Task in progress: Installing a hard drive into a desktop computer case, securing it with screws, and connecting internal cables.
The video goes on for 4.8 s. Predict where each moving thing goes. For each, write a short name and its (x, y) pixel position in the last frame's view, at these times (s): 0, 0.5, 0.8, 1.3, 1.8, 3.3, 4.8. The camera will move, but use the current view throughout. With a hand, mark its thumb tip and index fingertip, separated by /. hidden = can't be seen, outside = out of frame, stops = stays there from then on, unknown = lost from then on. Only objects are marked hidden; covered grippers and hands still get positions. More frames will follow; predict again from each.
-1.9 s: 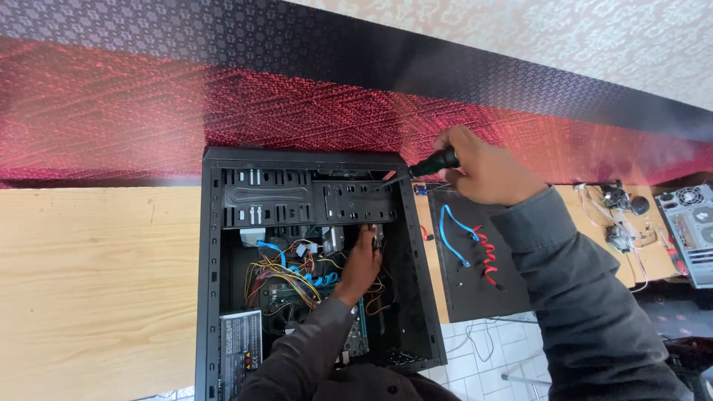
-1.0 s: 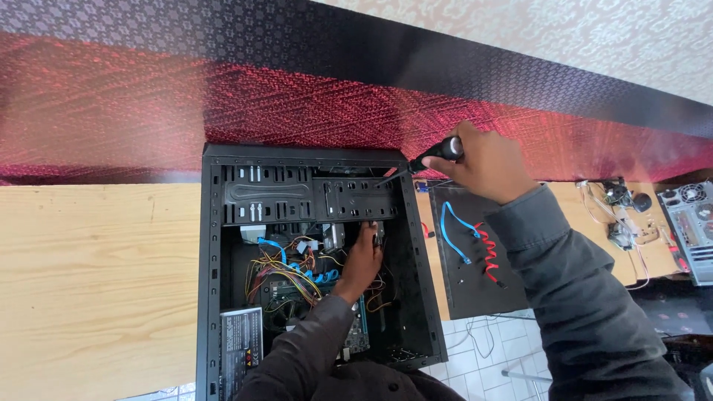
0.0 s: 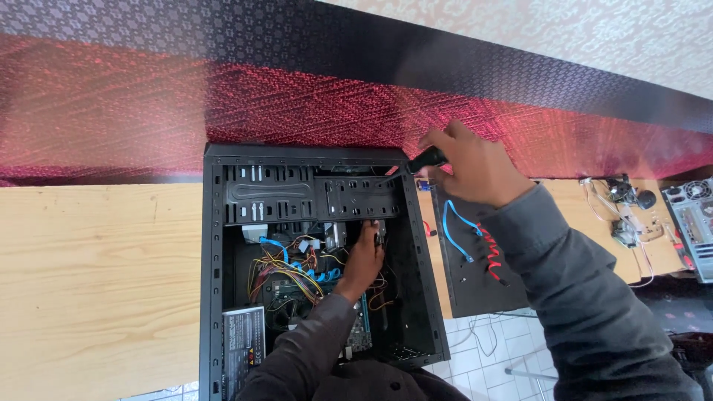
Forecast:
screwdriver with dark green handle: (411, 167) (415, 166) (414, 165) (420, 170) (414, 164) (428, 166) (432, 299)
right hand: (429, 173)/(427, 144) (428, 160)/(441, 144) (429, 170)/(434, 149) (447, 171)/(448, 155) (428, 156)/(434, 144) (435, 148)/(442, 146) (421, 317)/(433, 307)

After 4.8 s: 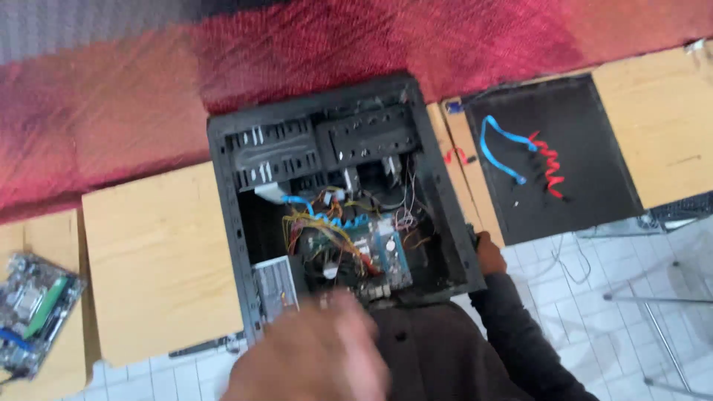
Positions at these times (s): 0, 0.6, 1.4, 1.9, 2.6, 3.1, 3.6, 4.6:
screwdriver with dark green handle: (471, 231) (466, 196) (456, 180) (467, 191) stops
red coiled SATA cable: (451, 157) (451, 157) (451, 157) (559, 151) (353, 263) (374, 264) (369, 244) (392, 269)
right hand: (462, 250)/(476, 239) (471, 216)/(480, 210) (457, 194)/(453, 187) (506, 177)/(501, 165) (415, 246)/(413, 227) (423, 231)/(417, 206) (413, 248)/(413, 238) (411, 222)/(403, 217)

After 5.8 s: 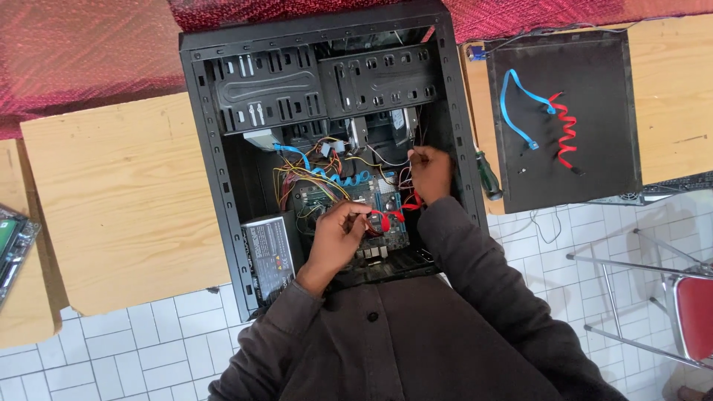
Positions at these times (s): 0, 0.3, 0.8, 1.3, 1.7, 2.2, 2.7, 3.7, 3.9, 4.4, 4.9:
red coiled SATA cable: (398, 213) (398, 214) (392, 202) (386, 179) (386, 178) (388, 179) (386, 172) (414, 193) (418, 187) (422, 194) (422, 192)
left hand: (359, 217)/(368, 210) (358, 216)/(367, 209) (356, 190)/(362, 181) (415, 94)/(395, 66) (419, 117)/(396, 52) (417, 119)/(396, 52) (412, 104)/(393, 76) (377, 224)/(373, 213) (373, 206)/(376, 193) (378, 186)/(380, 184) (378, 211)/(375, 213)
right hand: (411, 151)/(412, 148) (412, 152)/(411, 148) (408, 153)/(412, 149) (405, 154)/(399, 154) (405, 153)/(401, 154) (406, 151)/(402, 152) (416, 151)/(416, 145) (380, 234)/(379, 223) (396, 204)/(393, 205) (442, 181)/(431, 175) (441, 179)/(431, 174)

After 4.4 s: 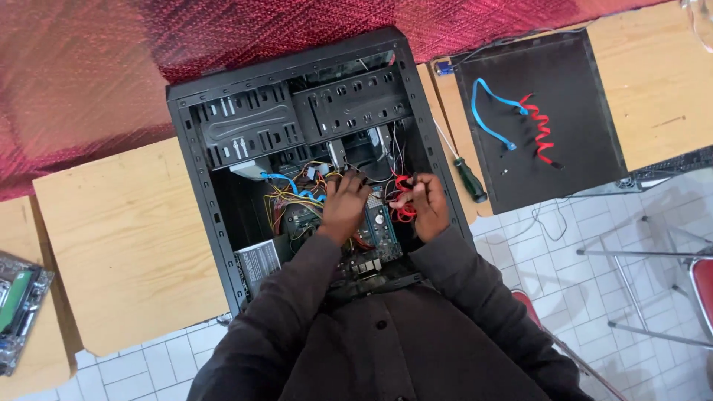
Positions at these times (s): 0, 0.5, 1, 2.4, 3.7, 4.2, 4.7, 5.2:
red coiled SATA cable: (403, 200) (404, 199) (407, 201) (434, 206) stops
left hand: (363, 198)/(365, 196) (368, 222)/(365, 224) (369, 224)/(367, 219) (366, 209)/(366, 205) (395, 238)/(406, 208) (400, 264)/(404, 247) (375, 233)/(384, 211) (366, 218)/(377, 200)
right hand: (420, 185)/(410, 182) (420, 184)/(410, 180) (429, 185)/(418, 178) (506, 196)/(494, 185) (506, 193)/(494, 181) (504, 194)/(492, 181) (503, 193)/(492, 181) (490, 187)/(482, 178)

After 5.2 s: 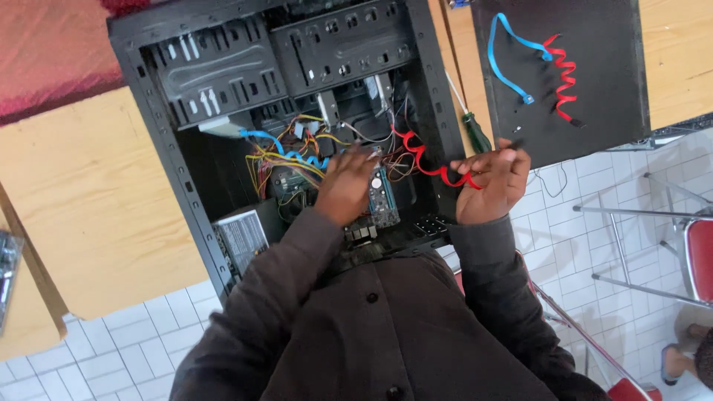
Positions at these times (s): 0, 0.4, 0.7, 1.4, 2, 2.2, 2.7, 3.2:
red coiled SATA cable: (441, 172) (403, 150) (396, 142) (393, 171) (391, 169) (399, 163) hidden hidden
left hand: (363, 186)/(375, 165) (365, 202)/(375, 183) (365, 199)/(373, 184) (368, 201)/(376, 183) (368, 201)/(375, 184) (368, 200)/(375, 184) (365, 199)/(374, 184) (374, 202)/(380, 183)
right hand: (508, 157)/(499, 147) (399, 145)/(400, 134) (391, 142)/(380, 136) (392, 157)/(386, 148) (404, 158)/(399, 147) (391, 145)/(382, 128) (385, 142)/(387, 142) (382, 148)/(393, 148)

